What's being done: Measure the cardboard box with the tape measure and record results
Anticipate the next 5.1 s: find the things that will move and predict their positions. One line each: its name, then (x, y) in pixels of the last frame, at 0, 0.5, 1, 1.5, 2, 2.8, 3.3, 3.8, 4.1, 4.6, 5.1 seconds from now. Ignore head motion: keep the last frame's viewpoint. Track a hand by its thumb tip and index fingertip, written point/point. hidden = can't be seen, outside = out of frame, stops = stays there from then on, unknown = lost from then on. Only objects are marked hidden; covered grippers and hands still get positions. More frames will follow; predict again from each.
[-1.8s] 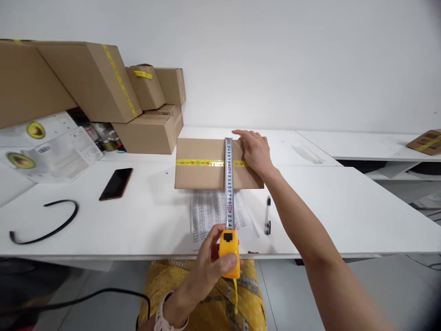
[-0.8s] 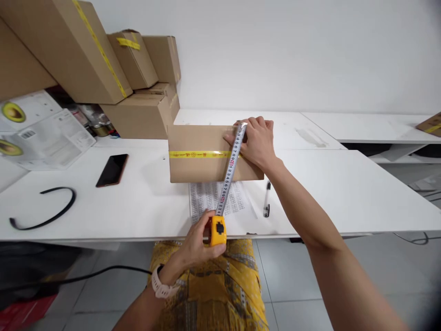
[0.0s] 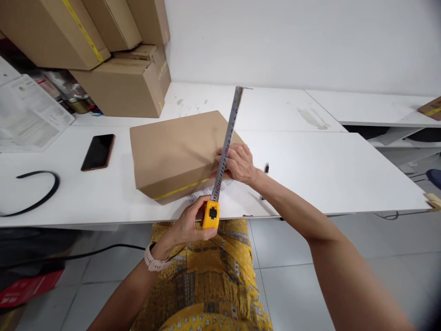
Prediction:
cardboard box with yellow tape: (185, 156) (238, 143) (238, 143) (238, 143) (238, 143) (234, 142) (228, 140) stops
yellow tape measure: (211, 215) (212, 216) (212, 209) (213, 264) (203, 188) (216, 128) (211, 125) stops
black and clear pen: (265, 177) (265, 177) (265, 177) (265, 177) (265, 177) (265, 177) (278, 177) (302, 185) (277, 173) (274, 165) (278, 164)
paper sheet with written numbers: (217, 192) (217, 192) (228, 194) stops
left hand: (216, 231)/(215, 202) (217, 230)/(215, 203) (219, 225)/(217, 201) (213, 287)/(231, 241) (212, 208)/(198, 166) (221, 152)/(220, 122) (224, 224)/(229, 209) (241, 231)/(239, 206) (258, 228)/(259, 204) (254, 224)/(258, 205) (256, 222)/(258, 205)
right hand: (211, 170)/(214, 159) (233, 152)/(240, 147) (254, 194)/(249, 188) (336, 184)/(322, 186) (284, 191)/(284, 184) (251, 197)/(266, 182) (281, 184)/(277, 177) (303, 201)/(305, 184) (294, 191)/(269, 189) (254, 188)/(258, 189) (257, 188)/(264, 197)

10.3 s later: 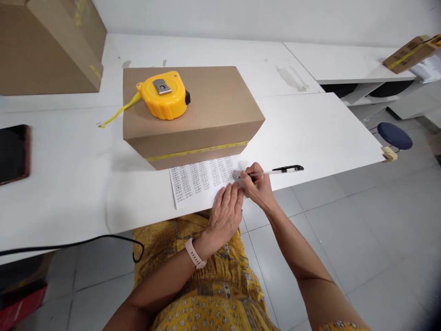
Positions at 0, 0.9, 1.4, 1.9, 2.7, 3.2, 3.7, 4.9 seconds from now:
yellow tape measure: (165, 96) (165, 96) (165, 96) (165, 96) (170, 97) (204, 99) (106, 70) (87, 100)
black and clear pen: (271, 172) (271, 172) (272, 172) (271, 173) (260, 169) stops
left hand: (241, 207)/(241, 188) (241, 207)/(242, 188) (241, 207)/(243, 187) (241, 207)/(243, 187) (182, 119)/(162, 78) (225, 84)/(211, 81) (67, 11)/(119, 69) (52, 71)/(87, 95)
right hand: (241, 172)/(248, 179) (242, 172)/(248, 178) (243, 172)/(249, 179) (242, 172)/(248, 179) (277, 156)/(270, 142) (300, 104)/(272, 100) (274, 26)/(274, 65) (233, 91)/(241, 102)

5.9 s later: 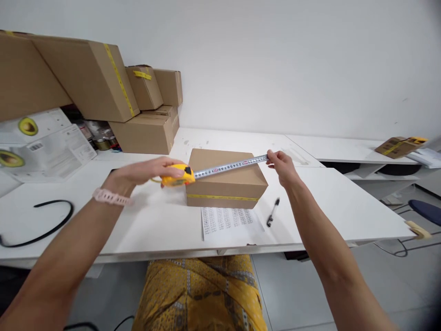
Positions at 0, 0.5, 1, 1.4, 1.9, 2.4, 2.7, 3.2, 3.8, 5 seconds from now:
cardboard box with yellow tape: (225, 178) (225, 178) (225, 178) (225, 178) (231, 172) (227, 167) (226, 167) (226, 166) (225, 166) (210, 180)
yellow tape measure: (178, 175) (236, 212) (241, 217) (184, 215) (182, 174) (237, 236) (237, 237) (239, 238) (222, 248) (221, 261)
left hand: (187, 176)/(189, 174) (243, 193)/(242, 204) (246, 195)/(246, 206) (195, 209)/(186, 196) (185, 165)/(188, 165) (248, 223)/(238, 216) (247, 224)/(238, 218) (249, 228)/(241, 220) (229, 260)/(225, 234) (226, 280)/(232, 246)
right hand: (264, 150)/(270, 160) (233, 146)/(238, 151) (228, 150)/(236, 155) (283, 148)/(270, 155) (263, 150)/(263, 156) (258, 145)/(248, 136) (256, 146)/(241, 141) (255, 146)/(240, 142) (244, 145)/(247, 146) (245, 185)/(245, 169)

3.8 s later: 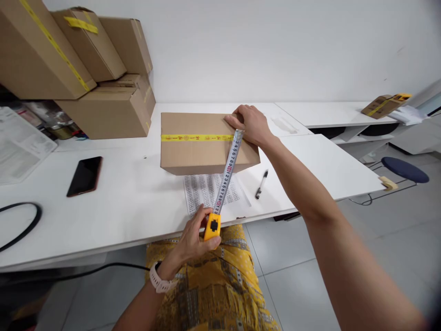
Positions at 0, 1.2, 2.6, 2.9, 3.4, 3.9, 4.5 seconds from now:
cardboard box with yellow tape: (209, 143) (194, 161) (199, 152) stops
yellow tape measure: (212, 227) (211, 238) (184, 146) (180, 149) stops
black and clear pen: (261, 185) hidden (269, 186) (290, 213) (225, 215) (223, 219) (222, 220)
left hand: (218, 238)/(214, 214) (217, 255)/(221, 224) (198, 156)/(184, 140) (196, 228)/(199, 223) (196, 231)/(197, 224) (197, 229)/(196, 226) (197, 230)/(194, 226)
right hand: (226, 116)/(230, 118) (230, 162)/(230, 145) (267, 182)/(263, 176) (275, 202)/(277, 198) (198, 213)/(201, 214) (197, 217)/(205, 224) (196, 219)/(205, 226)

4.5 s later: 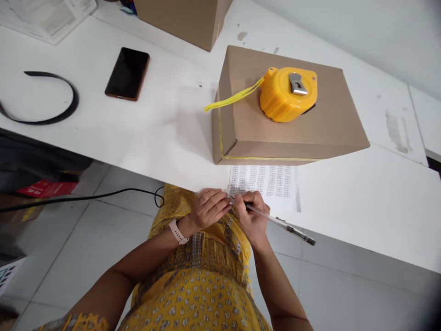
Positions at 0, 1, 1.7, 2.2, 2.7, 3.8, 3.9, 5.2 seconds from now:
black and clear pen: (274, 220) (276, 220) (278, 220) (279, 220) (283, 213) stops
right hand: (236, 196)/(242, 207) (238, 195)/(244, 206) (240, 195)/(246, 206) (240, 194)/(246, 207) (243, 192)/(249, 204) stops

